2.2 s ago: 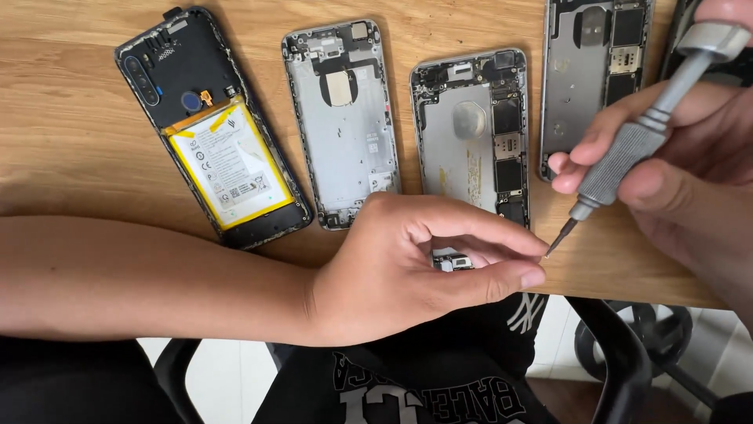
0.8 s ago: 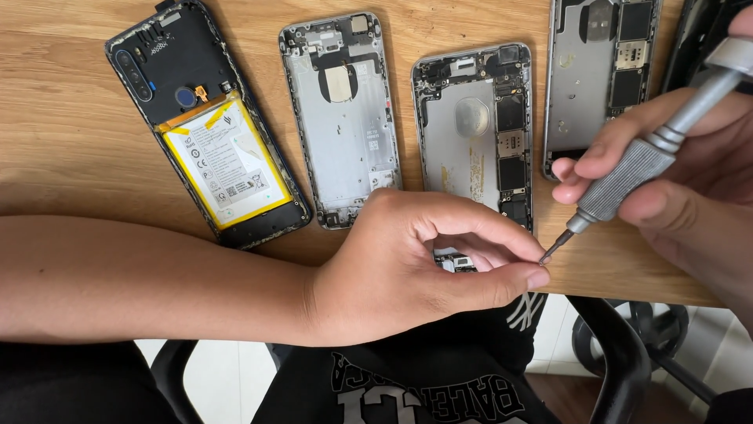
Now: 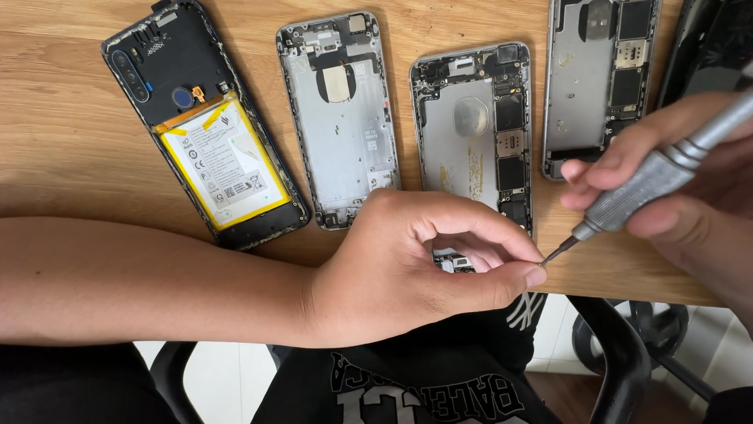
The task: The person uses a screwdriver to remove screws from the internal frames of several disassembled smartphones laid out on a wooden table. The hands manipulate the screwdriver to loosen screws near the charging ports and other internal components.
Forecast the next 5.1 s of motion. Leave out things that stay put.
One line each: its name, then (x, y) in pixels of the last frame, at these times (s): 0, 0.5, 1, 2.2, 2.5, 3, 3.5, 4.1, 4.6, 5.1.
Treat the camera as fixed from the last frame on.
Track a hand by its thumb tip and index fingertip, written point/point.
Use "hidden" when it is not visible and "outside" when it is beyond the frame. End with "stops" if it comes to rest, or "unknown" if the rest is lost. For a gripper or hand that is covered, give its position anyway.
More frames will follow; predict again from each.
silver precision screwdriver: (661, 174) (698, 235) (678, 80) (657, 112) (666, 75) (664, 73) (668, 70) (651, 73) (652, 79) (597, 86)
left hand: (540, 279)/(545, 266) (540, 280)/(546, 264) (515, 368)/(548, 359) (508, 313)/(533, 279) (506, 306)/(529, 276) (505, 309)/(528, 279) (505, 310)/(527, 279) (504, 315)/(524, 282) (504, 312)/(524, 279) (510, 323)/(528, 281)
right hand: (635, 215)/(594, 179) (645, 282)/(625, 231) (620, 112)/(622, 58) (661, 117)/(623, 82) (611, 98)/(609, 57) (603, 97)/(611, 61) (608, 86)/(601, 57) (593, 88)/(590, 59) (592, 97)/(601, 62) (626, 51)/(565, 75)

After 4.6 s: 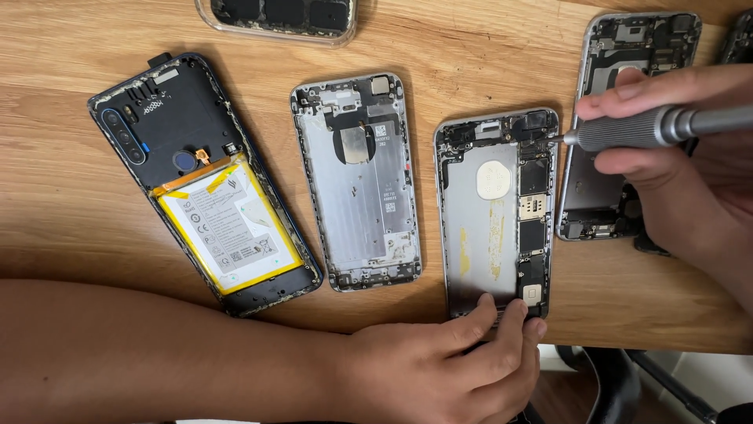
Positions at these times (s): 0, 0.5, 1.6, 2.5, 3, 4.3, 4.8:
silver precision screwdriver: (661, 126) (605, 127) (595, 124) (596, 127) (589, 127) (599, 121) (637, 65)
left hand: (519, 375)/(536, 335) (525, 389)/(540, 337) (522, 365)/(540, 334) (523, 376)/(541, 334) (520, 358)/(538, 333) (521, 356)/(541, 332) (520, 369)/(537, 345)
right hand: (599, 138)/(610, 104) (635, 94)/(574, 115) (547, 159)/(552, 107) (553, 163)/(548, 102) (537, 158)/(538, 106) (550, 158)/(549, 95) (594, 116)/(567, 65)

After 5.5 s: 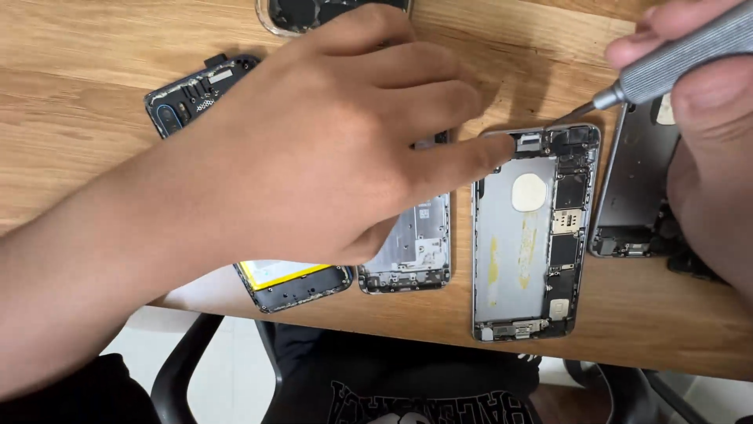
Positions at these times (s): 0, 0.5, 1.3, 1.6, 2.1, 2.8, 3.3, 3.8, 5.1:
silver precision screwdriver: (682, 57) (666, 93) (649, 94) (666, 91) (643, 113) (635, 141) (618, 173) (627, 180) (608, 187)
left hand: (406, 166)/(494, 145) (425, 163)/(489, 140) (421, 137)/(449, 143) (411, 151)/(487, 138) (438, 148)/(488, 134) (464, 128)/(487, 132) (463, 133)/(489, 135) (480, 128)/(491, 136) (491, 134)/(485, 140)
right hand: (715, 59)/(651, 16) (627, 119)/(583, 108) (594, 122)/(596, 86) (610, 124)/(604, 87) (599, 158)/(587, 112) (578, 174)/(584, 125) (611, 230)/(599, 141) (589, 196)/(593, 161) (574, 252)/(604, 149)

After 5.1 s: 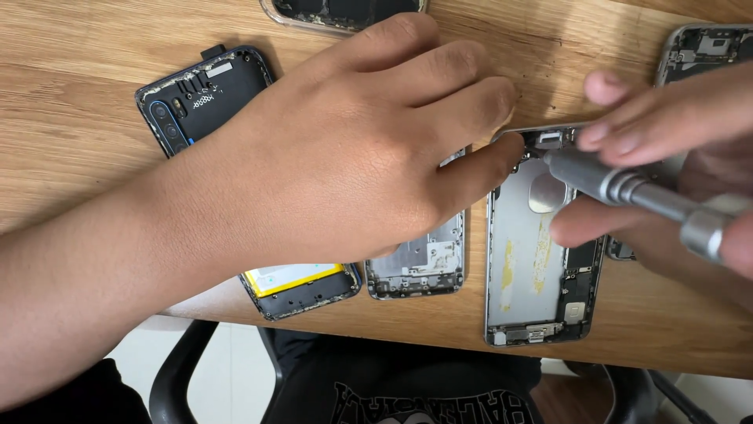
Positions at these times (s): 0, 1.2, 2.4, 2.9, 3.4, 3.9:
silver precision screwdriver: (618, 186) (633, 159) (659, 144) (651, 153) (626, 191) (622, 197)
right hand: (579, 251)/(616, 147) (605, 241)/(643, 114) (637, 172)/(622, 123) (623, 175)/(610, 126) (586, 241)/(608, 160) (592, 240)/(595, 204)

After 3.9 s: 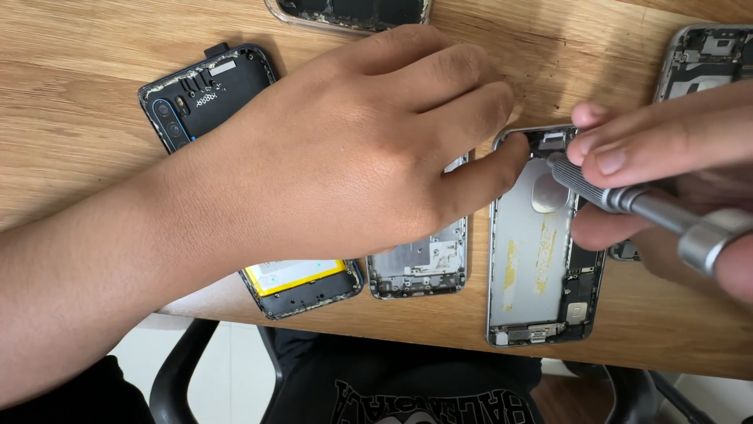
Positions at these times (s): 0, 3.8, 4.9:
silver precision screwdriver: (624, 197) (670, 140) (676, 140)
left hand: (502, 128)/(502, 137) (506, 120)/(503, 128) (479, 117)/(460, 141)
right hand: (594, 239)/(597, 204) (645, 131)/(616, 144) (629, 173)/(637, 116)

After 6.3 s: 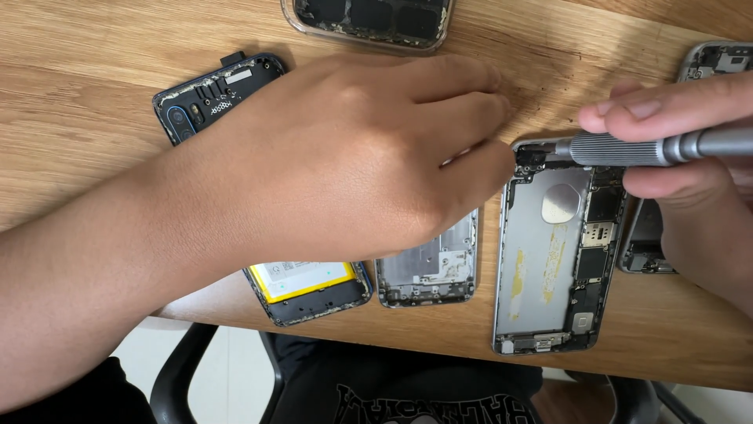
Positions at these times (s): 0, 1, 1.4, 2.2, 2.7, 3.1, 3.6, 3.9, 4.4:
silver precision screwdriver: (659, 150) (640, 155) (634, 159) (612, 168) (609, 182) (611, 178) (610, 180) (616, 169) (620, 195)
left hand: (491, 125)/(446, 159) (500, 148)/(498, 157) (474, 131)/(461, 153) (476, 130)/(463, 160) (486, 158)/(501, 158) (498, 166)/(496, 157) (488, 157)/(487, 158) (432, 137)/(481, 148) (421, 124)/(468, 143)
right hand: (623, 180)/(613, 135) (638, 165)/(580, 159) (597, 191)/(596, 138) (584, 241)/(598, 177) (655, 248)/(616, 158) (687, 229)/(621, 148) (709, 222)/(588, 164) (607, 193)/(578, 168) (707, 233)/(557, 186)

